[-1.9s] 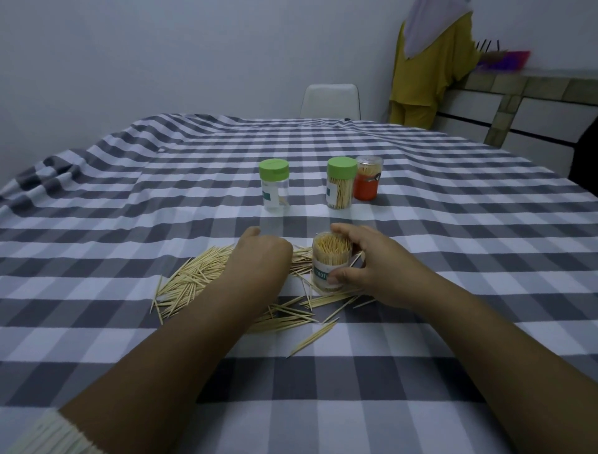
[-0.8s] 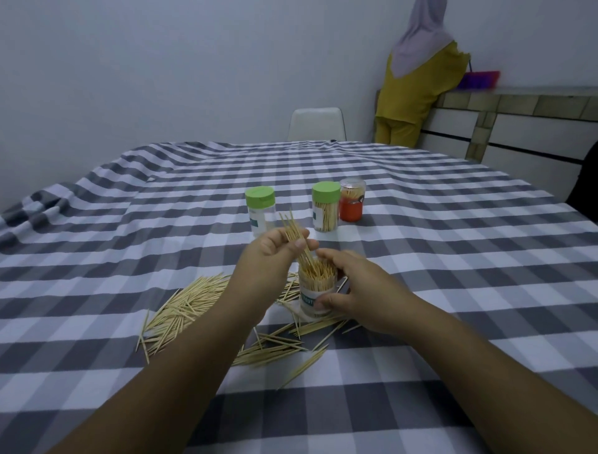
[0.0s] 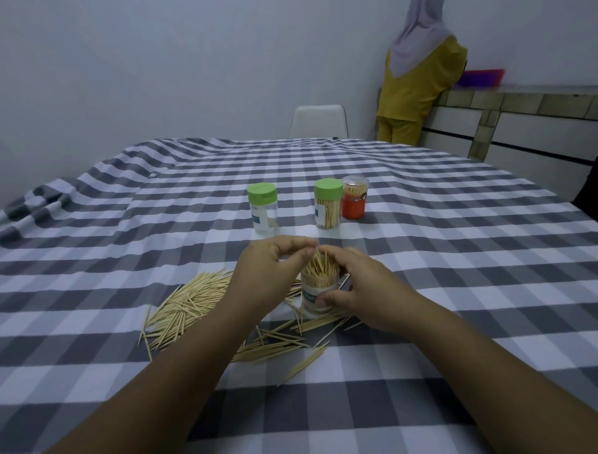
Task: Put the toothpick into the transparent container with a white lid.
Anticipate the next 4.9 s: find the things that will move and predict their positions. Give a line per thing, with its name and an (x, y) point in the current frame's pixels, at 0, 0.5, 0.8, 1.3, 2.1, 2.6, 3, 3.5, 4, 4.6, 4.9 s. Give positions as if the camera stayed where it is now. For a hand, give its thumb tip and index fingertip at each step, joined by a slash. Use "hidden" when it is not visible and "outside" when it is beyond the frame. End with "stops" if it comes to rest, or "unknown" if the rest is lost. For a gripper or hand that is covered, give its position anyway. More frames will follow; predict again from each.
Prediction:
clear toothpick container with white and teal label: (319, 288) (320, 287) (320, 287) (308, 287) (300, 290) stops
bunch of toothpicks: hidden hidden hidden hidden hidden (253, 237) (279, 234) (295, 265) (291, 266) hidden hidden
left hand: (313, 245)/(321, 237) (327, 253)/(327, 253) (327, 257)/(326, 252) (248, 270)/(252, 259) (247, 266)/(257, 253) (252, 225)/(257, 215) (282, 227)/(284, 214) (302, 242)/(303, 246) (285, 248)/(287, 248) (319, 265)/(323, 252) (303, 254)/(302, 227)
right hand: (313, 293)/(311, 238) (313, 292)/(310, 237) (312, 292)/(310, 239) (301, 296)/(304, 238) (293, 302)/(296, 240) (293, 302)/(295, 240) (293, 302)/(295, 240) (293, 303)/(291, 240) (294, 302)/(295, 242) (294, 300)/(288, 252) (296, 299)/(297, 242)

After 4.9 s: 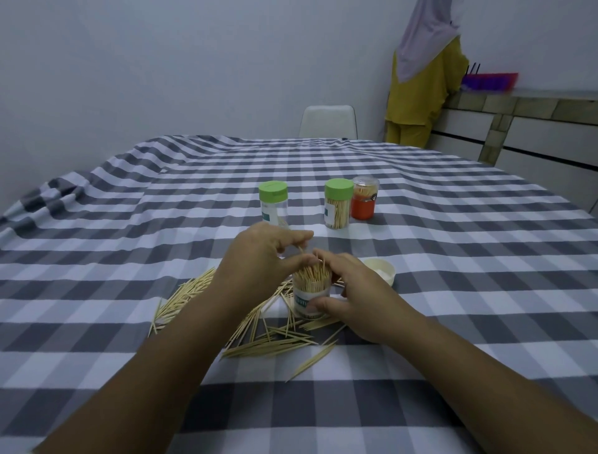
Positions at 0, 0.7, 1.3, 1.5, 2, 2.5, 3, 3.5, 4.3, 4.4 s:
clear toothpick container with white and teal label: (311, 289) (324, 285) (314, 286) stops
bunch of toothpicks: hidden hidden hidden hidden hidden (265, 243) (288, 225) (311, 251) (321, 268) (318, 266)
left hand: (314, 253)/(313, 226) (332, 264)/(335, 252) (254, 277)/(260, 264) (249, 297)/(257, 275) (255, 271)/(267, 262) (268, 227)/(277, 222) (288, 210)/(293, 202) (315, 240)/(320, 234) (327, 240)/(333, 223) (320, 238)/(323, 230)
right hand: (305, 296)/(307, 241) (313, 285)/(321, 231) (309, 296)/(312, 238) (308, 296)/(312, 237) (308, 297)/(311, 237) (308, 297)/(311, 237) (307, 297)/(311, 236) (307, 296)/(308, 237) (307, 292)/(306, 251) (308, 294)/(309, 237)

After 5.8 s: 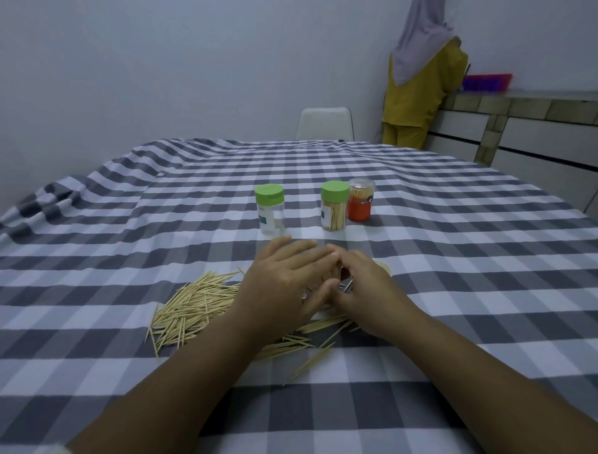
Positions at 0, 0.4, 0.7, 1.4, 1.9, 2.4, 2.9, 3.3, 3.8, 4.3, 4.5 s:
clear toothpick container with white and teal label: (329, 280) (331, 278) (318, 284) stops
white lid: (383, 270) (383, 270) (383, 270) (383, 270) (383, 270) (383, 270) (383, 270) (383, 270) (383, 270) (372, 274) (368, 275)
bunch of toothpicks: hidden hidden hidden hidden (275, 247) (285, 225) (306, 263) hidden hidden hidden hidden
left hand: (333, 278)/(335, 259) (329, 275)/(328, 264) (284, 250)/(289, 237) (264, 288)/(283, 261) (281, 250)/(284, 231) (287, 223)/(283, 198) (313, 254)/(316, 245) (316, 255)/(329, 256) (319, 270)/(328, 260) (323, 297)/(330, 255) (324, 294)/(331, 255)
right hand: (315, 281)/(316, 238) (314, 284)/(321, 233) (312, 293)/(316, 237) (308, 296)/(311, 238) (307, 296)/(311, 238) (308, 295)/(310, 239) (308, 293)/(308, 237) (307, 294)/(305, 242) (307, 295)/(310, 239) (321, 293)/(325, 227) (359, 279)/(350, 248)

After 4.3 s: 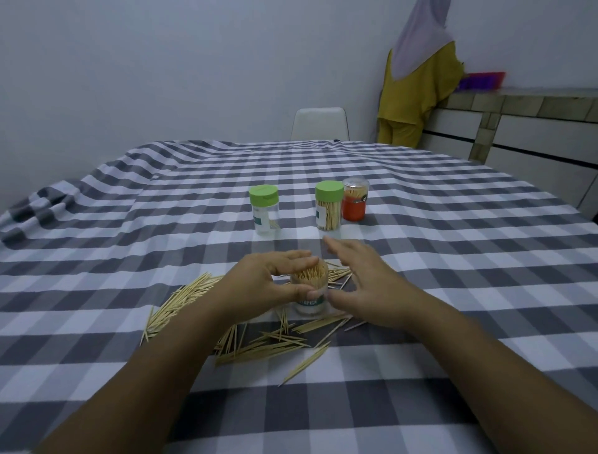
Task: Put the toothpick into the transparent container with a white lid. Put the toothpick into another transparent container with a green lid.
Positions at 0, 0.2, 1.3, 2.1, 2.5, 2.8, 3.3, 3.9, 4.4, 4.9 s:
clear toothpick container with white and teal label: (310, 286) (310, 287) (318, 287) (321, 287) (320, 288) (321, 289) (314, 255) (289, 219) (290, 213) (290, 213)
white lid: (365, 273) (363, 274) (318, 256) (321, 259) (321, 258) (322, 259) (315, 232) (291, 197) stops
clear plastic container: (265, 215) (265, 215) (265, 215) (265, 215) (265, 215) (265, 215) (265, 215) (264, 213) (253, 215) (315, 271)
green lid: (263, 195) (263, 195) (263, 195) (263, 195) (263, 195) (263, 195) (263, 195) (264, 193) (252, 195) (313, 244)
left hand: (318, 297)/(325, 254) (319, 294)/(326, 254) (326, 291)/(313, 228) (326, 292)/(319, 236) (326, 288)/(320, 235) (326, 289)/(322, 236) (314, 261)/(296, 208) (274, 214)/(254, 179) (261, 216)/(245, 183) (324, 280)/(310, 231)
right hand: (316, 293)/(319, 227) (354, 278)/(346, 247) (309, 273)/(310, 231) (301, 268)/(321, 239) (296, 266)/(324, 235) (300, 267)/(324, 237) (299, 251)/(316, 215) (280, 204)/(309, 181) (291, 212)/(302, 205) (297, 255)/(312, 218)

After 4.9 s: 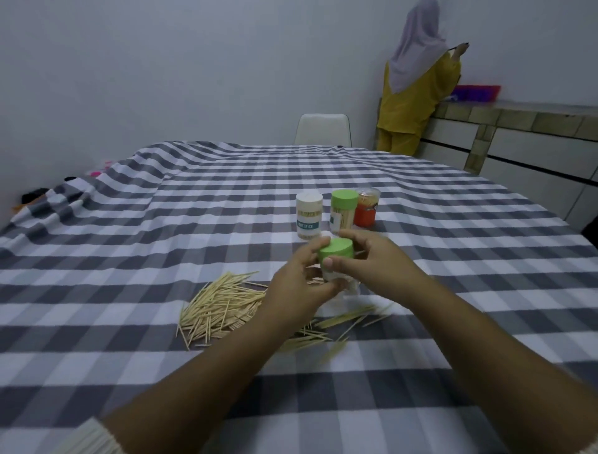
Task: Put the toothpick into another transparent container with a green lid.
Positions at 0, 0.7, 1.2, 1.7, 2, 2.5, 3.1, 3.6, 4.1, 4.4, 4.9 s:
clear plastic container: (338, 273) (323, 290) (322, 290) (325, 279) (331, 279) (320, 283) (300, 287) stops
green lid: (335, 249) (326, 261) (325, 261) (362, 250) (386, 277) (381, 284) stops
bunch of toothpicks: hidden hidden hidden hidden hidden hidden hidden hidden (258, 259) (256, 243) (289, 263)
left hand: (345, 281)/(333, 237) (338, 292)/(320, 243) (333, 293)/(319, 235) (337, 294)/(322, 236) (343, 296)/(318, 240) (271, 279)/(289, 266) (265, 298)/(267, 285) (256, 288)/(269, 265) (261, 252)/(267, 245) (256, 237)/(261, 227) (291, 255)/(295, 246)
right hand: (322, 259)/(333, 225) (302, 270)/(320, 252) (304, 280)/(320, 230) (353, 260)/(354, 221) (368, 281)/(388, 264) (311, 289)/(318, 250) (292, 295)/(300, 252) stops

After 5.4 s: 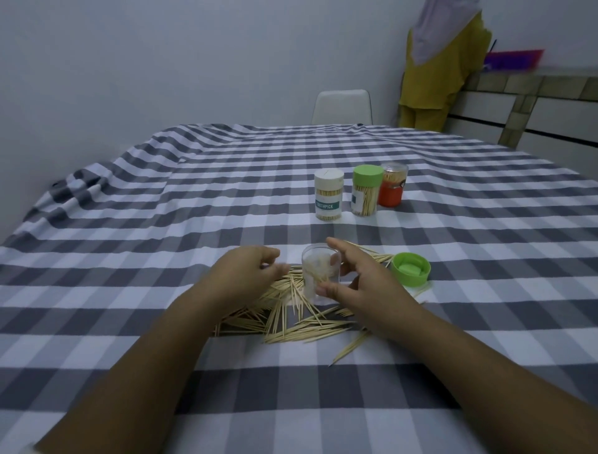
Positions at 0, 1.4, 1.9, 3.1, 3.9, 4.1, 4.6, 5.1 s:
bunch of toothpicks: hidden (287, 255) (269, 216) hidden hidden hidden hidden hidden
bunch of toothpicks: hidden hidden hidden hidden (274, 246) (270, 221) (308, 240) (316, 267)
left hand: (290, 265)/(281, 249) (289, 253)/(291, 254) (269, 201)/(272, 198) (289, 283)/(282, 254) (279, 239)/(285, 223) (269, 216)/(269, 198) (317, 232)/(305, 206) (310, 232)/(309, 223)

